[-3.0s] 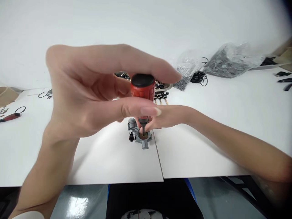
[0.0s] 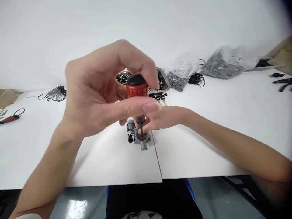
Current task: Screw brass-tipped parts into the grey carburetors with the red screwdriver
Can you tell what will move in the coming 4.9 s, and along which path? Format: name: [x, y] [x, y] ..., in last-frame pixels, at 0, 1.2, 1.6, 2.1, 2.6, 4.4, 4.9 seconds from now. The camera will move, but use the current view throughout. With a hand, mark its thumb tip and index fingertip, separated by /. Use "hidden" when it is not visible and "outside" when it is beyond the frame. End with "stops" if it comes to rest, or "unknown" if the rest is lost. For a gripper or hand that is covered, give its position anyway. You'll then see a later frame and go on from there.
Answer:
red screwdriver: [139, 103] [136, 102] [137, 103] [140, 105] [111, 87] [100, 104] [99, 103]
left hand: [163, 110]/[159, 82] [154, 109]/[154, 82] [151, 111]/[147, 87] [150, 99]/[154, 80] unknown

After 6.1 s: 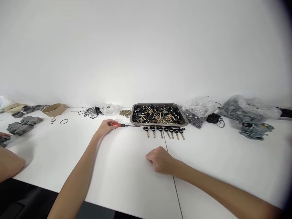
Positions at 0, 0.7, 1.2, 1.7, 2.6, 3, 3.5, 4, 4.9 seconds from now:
brass-tipped part with black head: hidden hidden hidden [146, 117] [149, 111] [142, 121] [137, 133] [135, 134] [131, 126]
left hand: [118, 126]/[117, 123] [125, 116]/[126, 116] [143, 117]/[143, 116] [143, 118]/[142, 117] [147, 111]/[146, 112] [137, 120]/[137, 119] [136, 130]/[137, 130] [135, 131]/[137, 131] [130, 122]/[129, 121]
right hand: [158, 164]/[157, 163] [157, 164]/[156, 163] [155, 162]/[154, 162] [155, 162]/[154, 163] [154, 161]/[153, 162] [156, 161]/[155, 162] [157, 159]/[156, 160] [139, 113]/[135, 111] [141, 137]/[137, 130]

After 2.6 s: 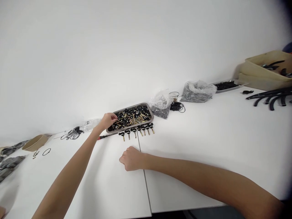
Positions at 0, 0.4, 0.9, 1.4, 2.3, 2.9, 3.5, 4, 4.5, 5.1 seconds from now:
brass-tipped part with black head: [116, 120] [107, 131] [111, 143] [110, 143] [102, 137] [108, 139] [112, 144] [116, 142] [118, 138] [117, 138]
left hand: [117, 120]/[117, 120] [105, 131]/[107, 130] [109, 141]/[111, 140] [108, 142]/[111, 140] [99, 136]/[100, 134] [109, 139]/[110, 138] [114, 143]/[114, 140] [116, 140]/[117, 138] [117, 136]/[118, 135] [101, 139]/[103, 136]
right hand: [129, 163]/[129, 164] [131, 163]/[130, 164] [131, 161]/[129, 162] [112, 123]/[109, 122] [113, 146]/[109, 140] [108, 144]/[108, 138] [111, 140]/[113, 136] [101, 173]/[110, 175] [105, 174]/[113, 176] [106, 175]/[113, 176]

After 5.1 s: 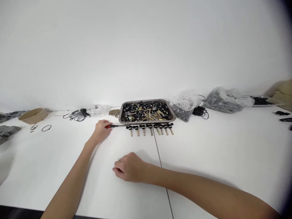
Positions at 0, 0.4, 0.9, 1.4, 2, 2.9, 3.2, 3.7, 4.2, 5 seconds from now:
red screwdriver: [112, 126] [103, 127] [99, 127] stops
left hand: [111, 127]/[112, 124] [103, 127]/[106, 126] [98, 128]/[100, 125] [91, 130]/[91, 130] [94, 131]/[94, 131] [98, 131]/[99, 132] [101, 131]/[102, 133] [126, 150]/[127, 147] [125, 147]/[128, 147] [125, 148]/[129, 147]
right hand: [118, 168]/[126, 171] [119, 168]/[126, 171] [119, 168]/[126, 171] [117, 167]/[124, 171] [130, 163]/[120, 166] [129, 156]/[121, 144] [132, 150]/[123, 137] [134, 149]/[122, 133] [133, 149]/[122, 135] [134, 150]/[125, 137]

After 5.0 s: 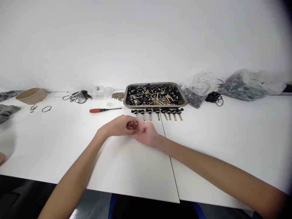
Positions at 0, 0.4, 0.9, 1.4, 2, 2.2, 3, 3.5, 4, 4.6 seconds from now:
left hand: [131, 131]/[135, 130] [131, 131]/[136, 130] [131, 130]/[138, 129] [133, 130]/[137, 132] [131, 128]/[132, 134] [131, 127]/[130, 134] [130, 129]/[130, 132] [124, 115]/[123, 117] [118, 117]/[119, 116] [120, 114]/[118, 116]

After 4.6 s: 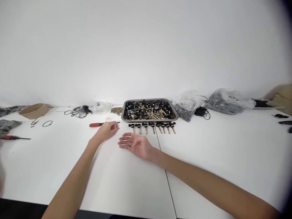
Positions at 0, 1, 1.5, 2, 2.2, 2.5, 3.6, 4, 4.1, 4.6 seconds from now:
thin brass-tipped shaft: hidden hidden [136, 111] [134, 111] [132, 107] [131, 107] [132, 110] [137, 109] [138, 109] [136, 108]
left hand: [119, 128]/[117, 130] [113, 134]/[112, 134] [114, 133]/[115, 136] [119, 131]/[118, 132] [113, 133]/[114, 136] stops
right hand: [134, 146]/[125, 136] [140, 112]/[136, 110] [139, 112]/[137, 111] [138, 110]/[136, 110] [136, 106]/[134, 107] [133, 106]/[131, 106] [135, 111]/[133, 112] [140, 109]/[138, 109] [140, 107]/[138, 107] [137, 106]/[135, 106]

